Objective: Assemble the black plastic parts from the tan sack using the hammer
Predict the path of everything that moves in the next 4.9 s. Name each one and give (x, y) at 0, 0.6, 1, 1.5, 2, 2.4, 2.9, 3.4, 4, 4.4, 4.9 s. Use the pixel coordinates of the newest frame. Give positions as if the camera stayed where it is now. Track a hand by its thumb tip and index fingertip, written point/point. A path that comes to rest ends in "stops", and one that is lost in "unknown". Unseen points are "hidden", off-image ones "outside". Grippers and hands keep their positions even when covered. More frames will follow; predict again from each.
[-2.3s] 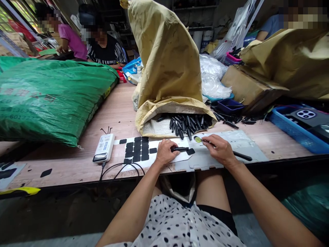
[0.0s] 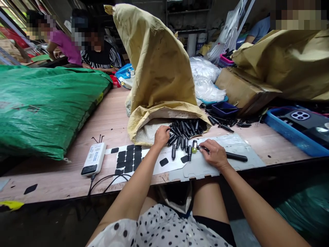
small hammer with yellow tip and black handle: (219, 152) (219, 152) (223, 153) (196, 167) (205, 167) (225, 155) (228, 157) (227, 156) (228, 156) (227, 156) (201, 169)
black plastic pen-shaped part: (174, 152) (171, 152) (172, 158) (171, 158) (172, 159) (173, 159) (172, 160) hidden hidden hidden hidden
black plastic pen-shaped part: (190, 153) (190, 153) (190, 153) (190, 153) (190, 153) (190, 153) (190, 153) (190, 153) (191, 159) (172, 161) (172, 162)
left hand: (168, 130)/(171, 128) (172, 157)/(170, 156) (172, 162)/(171, 158) (172, 162)/(171, 159) (172, 163)/(171, 158) (171, 164)/(170, 158) (172, 165)/(171, 161) (187, 204)/(186, 197) (191, 160)/(188, 157) (174, 164)/(172, 159) (175, 165)/(174, 160)
right hand: (202, 149)/(200, 147) (201, 148)/(200, 147) (205, 144)/(201, 139) (178, 159)/(173, 156) (186, 157)/(182, 154) (209, 145)/(207, 143) (209, 147)/(208, 144) (209, 146)/(208, 143) (210, 147)/(208, 143) (210, 146)/(207, 143) (183, 160)/(178, 157)

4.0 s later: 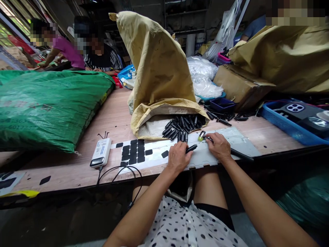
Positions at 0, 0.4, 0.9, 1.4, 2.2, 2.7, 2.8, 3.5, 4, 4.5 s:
small hammer with yellow tip and black handle: (225, 147) (224, 147) (197, 157) (201, 160) (224, 150) (224, 150) (225, 150) (225, 149) (225, 151) (198, 160)
black plastic pen-shaped part: (190, 149) (172, 153) (173, 153) (172, 153) (173, 155) hidden hidden hidden hidden hidden
black plastic pen-shaped part: hidden hidden hidden hidden hidden hidden hidden (171, 138) (177, 154) (175, 153)
left hand: (190, 151)/(187, 149) (174, 155)/(173, 151) (176, 156)/(175, 152) (175, 156)/(174, 152) (176, 158)/(173, 154) (188, 195)/(187, 189) (191, 193)/(190, 186) (171, 143)/(170, 141) (176, 156)/(175, 153) (175, 156)/(175, 153)
right hand: (208, 139)/(206, 136) (208, 139)/(206, 136) (183, 150)/(178, 147) (186, 152)/(182, 149) (207, 140)/(206, 137) (208, 140)/(206, 137) (208, 141)/(206, 137) (208, 140)/(206, 137) (208, 140)/(206, 136) (184, 153)/(178, 149)

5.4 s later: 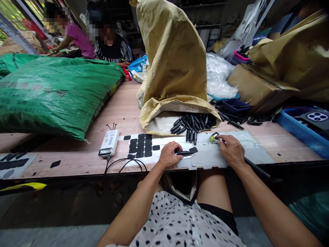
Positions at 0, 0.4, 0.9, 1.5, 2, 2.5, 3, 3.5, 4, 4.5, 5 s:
black plastic pen-shaped part: (184, 153) (184, 152) (183, 150) (183, 155) (189, 162) (190, 165) (188, 167) (189, 165) (191, 170) (191, 175) hidden
left hand: (181, 156)/(181, 152) (181, 155)/(181, 152) (183, 152)/(181, 146) (185, 157)/(188, 155) (184, 164)/(186, 168) (185, 168)/(188, 167) (183, 169)/(185, 168) (187, 168)/(190, 167) (188, 170)/(183, 179) (188, 176)/(188, 182) (185, 189)/(185, 184)
right hand: (219, 141)/(217, 137) (217, 140)/(215, 136) (187, 153)/(185, 150) (186, 156)/(189, 158) (187, 163)/(193, 169) (189, 169)/(192, 168) (189, 170)/(191, 169) (189, 170)/(191, 168) (191, 176)/(191, 172) (192, 178)/(194, 181) (223, 142)/(222, 140)

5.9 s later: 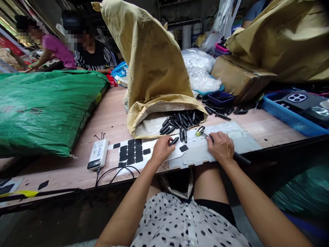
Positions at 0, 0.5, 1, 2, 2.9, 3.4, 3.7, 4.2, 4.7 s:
small hammer with yellow tip and black handle: (223, 145) (202, 156) (198, 160) (220, 146) stops
black plastic pen-shaped part: (174, 141) (171, 151) (171, 151) (170, 151) (173, 154) (172, 153) (172, 152) (174, 155) hidden
left hand: (172, 146)/(173, 142) (174, 154)/(172, 150) (174, 154)/(173, 150) (172, 153)/(173, 150) (171, 155)/(174, 152) (172, 154)/(174, 152) (171, 152)/(173, 151) (174, 156)/(174, 158) (187, 186)/(186, 182)
right hand: (209, 138)/(210, 137) (190, 148)/(185, 143) (185, 154)/(178, 148) (207, 137)/(206, 132) (175, 154)/(178, 157) (185, 151)/(185, 147) (204, 134)/(206, 131) (204, 135)/(206, 134) (204, 135)/(205, 134)

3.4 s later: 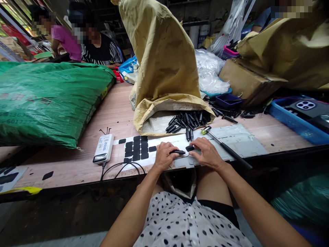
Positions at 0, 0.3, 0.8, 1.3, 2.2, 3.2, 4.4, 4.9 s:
small hammer with yellow tip and black handle: (227, 148) (227, 147) (228, 148) (228, 148) (227, 149) (210, 159) (232, 151) (232, 151)
black plastic pen-shaped part: hidden hidden (188, 135) (188, 135) (180, 149) (179, 150) (173, 144) (173, 147)
left hand: (178, 153)/(180, 151) (177, 151)/(179, 150) (181, 155)/(181, 157) (191, 186)/(190, 181) (179, 152)/(179, 149) (180, 154)/(180, 149) (174, 145)/(173, 143) (174, 147)/(173, 146)
right hand: (192, 150)/(191, 146) (211, 135)/(212, 132) (211, 136)/(212, 135) (210, 136)/(212, 136) (212, 136)/(211, 134) (193, 150)/(186, 144) (175, 150)/(175, 147) (177, 151)/(180, 154)

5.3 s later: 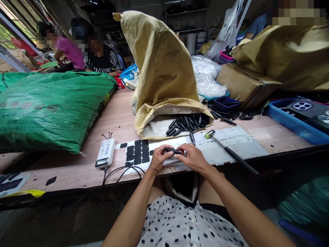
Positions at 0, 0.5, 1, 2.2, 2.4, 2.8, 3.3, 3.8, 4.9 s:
small hammer with yellow tip and black handle: (231, 152) (231, 152) (231, 152) (232, 152) (228, 152) (208, 158) (211, 157) (226, 147) (224, 148)
black plastic pen-shaped part: (174, 151) (173, 152) (179, 162) hidden hidden hidden hidden hidden hidden
black plastic pen-shaped part: (192, 139) (192, 139) (192, 139) (183, 146) (181, 151) (180, 150) (180, 151) (179, 151) (178, 149)
left hand: (174, 152)/(173, 148) (174, 154)/(173, 151) (183, 166)/(182, 163) (184, 148)/(182, 146) (182, 154)/(180, 150) (182, 154)/(180, 150) (181, 154)/(180, 151) (181, 153)/(179, 150) (180, 152)/(180, 148)
right hand: (176, 155)/(178, 154) (176, 156)/(180, 160) (214, 137)/(216, 134) (216, 140)/(217, 138) (213, 140)/(211, 137) (193, 150)/(186, 145) (198, 150)/(190, 145) (209, 141)/(207, 138) (184, 150)/(183, 149)

